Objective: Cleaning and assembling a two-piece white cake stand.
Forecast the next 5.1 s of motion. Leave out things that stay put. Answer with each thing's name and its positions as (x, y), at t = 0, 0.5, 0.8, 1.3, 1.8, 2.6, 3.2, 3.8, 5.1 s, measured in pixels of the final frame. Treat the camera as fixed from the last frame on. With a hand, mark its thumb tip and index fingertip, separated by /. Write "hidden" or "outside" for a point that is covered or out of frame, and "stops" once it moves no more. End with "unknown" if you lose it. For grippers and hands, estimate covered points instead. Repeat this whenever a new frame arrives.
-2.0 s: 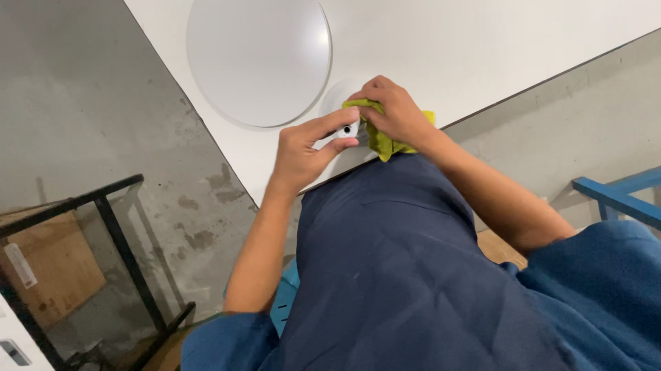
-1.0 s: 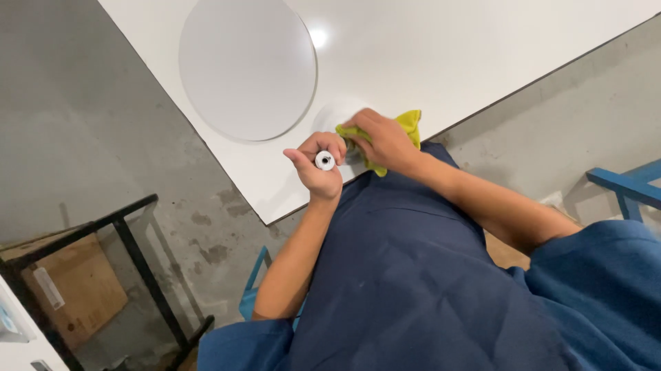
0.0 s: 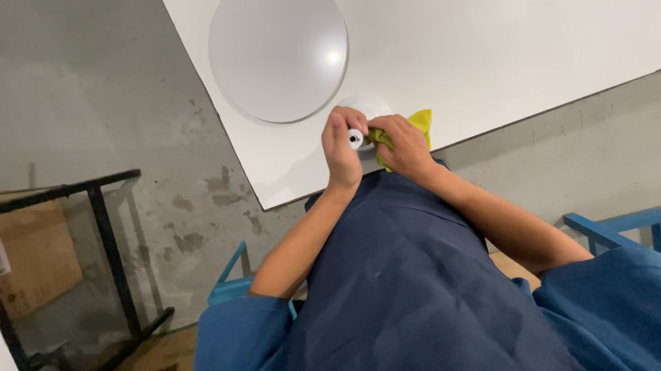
white cake stand pedestal: (357, 133) (356, 135) (362, 134) (357, 131) (342, 121) (379, 118) (386, 107) (365, 99) (393, 90)
yellow-green cloth: (401, 136) (393, 141) (399, 139) (390, 146) (373, 131) (402, 129) (410, 112) (401, 120) (425, 123)
left hand: (330, 115)/(356, 129) (322, 97)/(355, 131) (337, 92)/(362, 130) (323, 91)/(354, 127) (351, 100)/(344, 115) (390, 94)/(386, 115) (395, 80)/(396, 97) (376, 75)/(373, 94) (428, 79)/(409, 93)
right hand: (380, 140)/(371, 126) (372, 132)/(362, 121) (350, 116)/(349, 120) (355, 143)/(361, 95) (362, 162)/(369, 117) (386, 139)/(376, 96) (371, 114)/(371, 93) (358, 105)/(353, 94) (386, 115)/(374, 86)

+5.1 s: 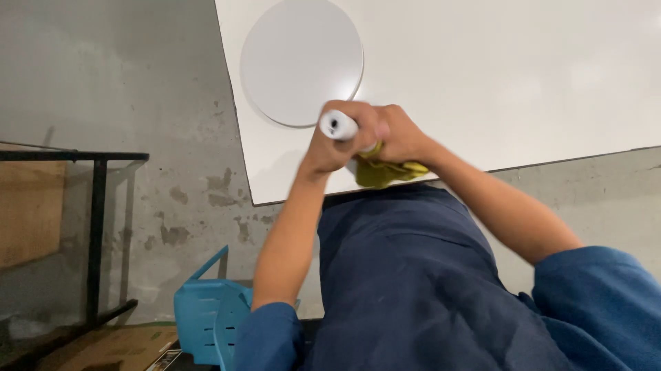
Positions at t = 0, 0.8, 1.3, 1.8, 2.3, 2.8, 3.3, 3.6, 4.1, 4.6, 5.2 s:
white cake stand pedestal: (351, 134) (336, 171) (341, 210) (356, 157) (383, 154) (365, 173) (354, 179) (362, 186) (363, 169) (357, 163) (353, 156)
yellow-green cloth: (387, 168) (406, 167) (417, 198) (415, 190) (429, 209) (441, 183) (425, 189) (430, 187) (420, 188) (401, 186) (355, 198)
left hand: (378, 133)/(366, 140) (348, 174)/(346, 182) (342, 261)/(338, 229) (334, 96)/(341, 137) (398, 95)/(395, 121) (360, 146)/(372, 169) (338, 167)/(352, 178) (358, 165)/(367, 176) (363, 116)/(371, 144) (345, 90)/(367, 106) (360, 75)/(361, 101)
right hand: (355, 153)/(351, 127) (378, 113)/(357, 91) (381, 171)/(356, 161) (413, 183)/(397, 153) (423, 172)/(409, 160) (440, 177)/(407, 152) (447, 206)/(414, 183) (401, 181)/(390, 169) (442, 207)/(414, 194) (421, 208)/(396, 204) (375, 228)/(345, 218)

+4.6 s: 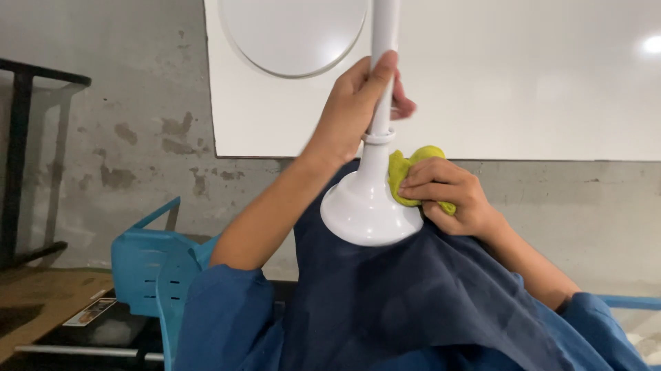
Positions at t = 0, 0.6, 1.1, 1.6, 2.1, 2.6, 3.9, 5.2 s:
white cake stand pedestal: (378, 144) (371, 136) (363, 136) (359, 116) (375, 151) (363, 145) (399, 145) (416, 151)
yellow-green cloth: (413, 175) (368, 182) (408, 174) (409, 133) (425, 152) (409, 132) (441, 144) (477, 130)
left hand: (387, 59)/(398, 83) (403, 45)/(390, 75) (377, 50)/(376, 72) (379, 19)/(363, 48) (372, 146)/(371, 144) (349, 112)/(355, 145) (361, 152)/(371, 163) (368, 137)/(374, 163)
right hand: (429, 201)/(407, 194) (385, 216)/(354, 201) (413, 166)/(375, 153) (394, 177)/(394, 126) (405, 131)/(380, 131) (417, 164)/(397, 128) (435, 142)/(400, 136) (460, 178)/(448, 147)

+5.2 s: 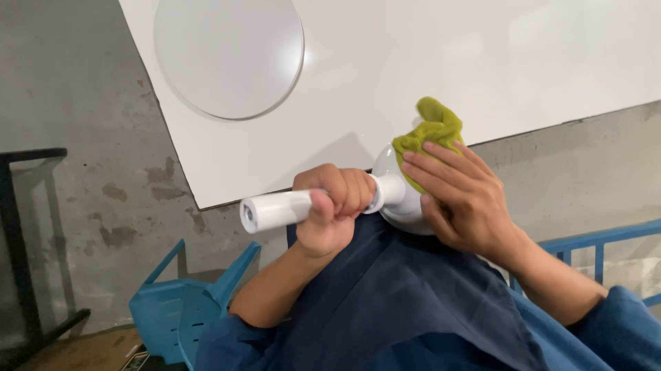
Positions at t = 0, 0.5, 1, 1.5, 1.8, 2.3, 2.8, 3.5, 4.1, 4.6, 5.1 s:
white cake stand pedestal: (367, 194) (362, 184) (369, 201) (370, 172) (378, 204) (382, 181) (350, 183) (313, 162) (211, 168) (222, 166) (227, 162)
yellow-green cloth: (429, 142) (422, 148) (412, 139) (433, 147) (417, 147) (423, 150) (383, 138) (332, 171) (398, 146) (406, 129) (329, 170)
left hand: (313, 201)/(332, 209) (337, 168)/(345, 181) (354, 236)/(349, 226) (336, 138)/(349, 166) (355, 255)/(354, 228) (386, 156)/(375, 184) (331, 166)/(340, 179) (188, 161)/(236, 180) (102, 193)/(158, 201) (101, 182)/(156, 193) (80, 186)/(142, 193)
right hand: (425, 192)/(406, 165) (435, 173)/(413, 146) (427, 173)/(395, 151) (444, 177)/(422, 155) (430, 172)/(400, 155) (426, 172)/(402, 152) (392, 151)/(368, 140) (358, 111)/(331, 136) (400, 104)/(371, 112) (439, 102)/(412, 77) (350, 199)/(313, 182)

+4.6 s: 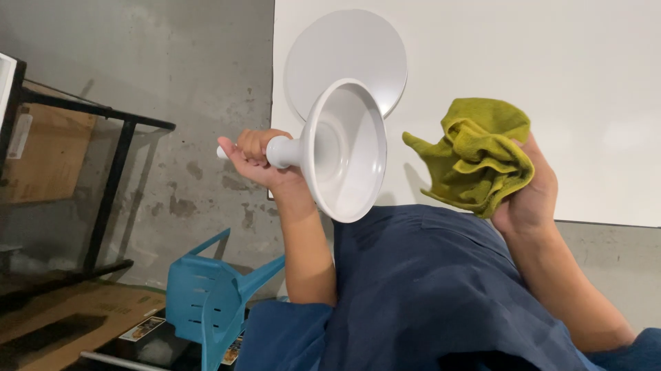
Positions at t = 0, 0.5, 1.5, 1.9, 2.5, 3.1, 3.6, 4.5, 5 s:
white cake stand pedestal: (305, 153) (310, 149) (324, 147) (312, 144) (332, 152) (302, 153) (309, 156) (305, 151) (314, 153)
yellow-green cloth: (475, 157) (391, 172) (393, 185) (380, 144) (366, 212) (385, 170) (359, 187) (378, 203) (384, 201)
left hand: (220, 138)/(251, 158) (208, 135)/(244, 152) (266, 112)/(271, 137) (239, 126)/(252, 149) (284, 112)/(285, 138) (233, 121)/(244, 147) (244, 111)/(256, 139) (210, 120)/(239, 144) (209, 133)/(242, 159)
right hand: (515, 137)/(494, 111) (403, 204)/(374, 178) (373, 156)/(370, 137) (394, 137)/(381, 110) (373, 188)/(374, 157) (396, 196)/(374, 184) (358, 228)/(343, 195) (388, 167)/(373, 155) (392, 137)/(376, 117)

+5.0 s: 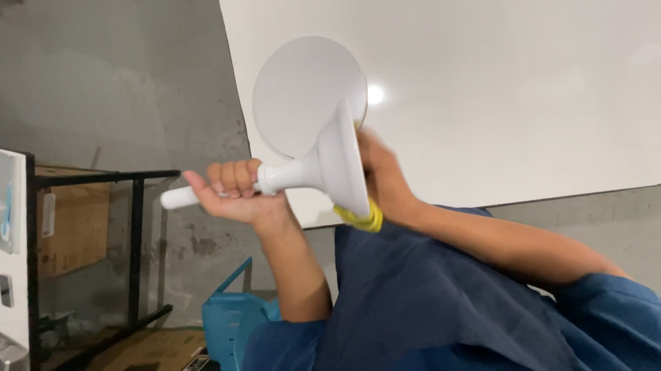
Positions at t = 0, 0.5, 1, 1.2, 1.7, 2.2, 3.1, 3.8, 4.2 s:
white cake stand pedestal: (289, 175) (273, 179) (290, 180) (286, 178) (317, 151) (339, 162) (357, 192) (391, 162) (405, 173)
yellow-green cloth: (362, 211) (400, 101) (368, 249) (391, 185) (484, 116) (383, 127) (397, 158) (430, 150) (463, 157)
left hand: (182, 179)/(220, 196) (175, 154)/(207, 182) (184, 165)/(222, 181) (177, 181)/(222, 189) (225, 128)/(270, 136) (285, 144)/(321, 152) (266, 198)/(319, 194) (370, 109)/(388, 111) (409, 163)/(419, 146)
right hand: (355, 147)/(337, 130) (345, 161)/(350, 159) (372, 211)/(351, 195) (420, 145)/(394, 143) (514, 106)/(485, 83) (388, 116)/(376, 109) (401, 149)/(404, 159) (430, 150)/(421, 162) (475, 133)/(449, 128)

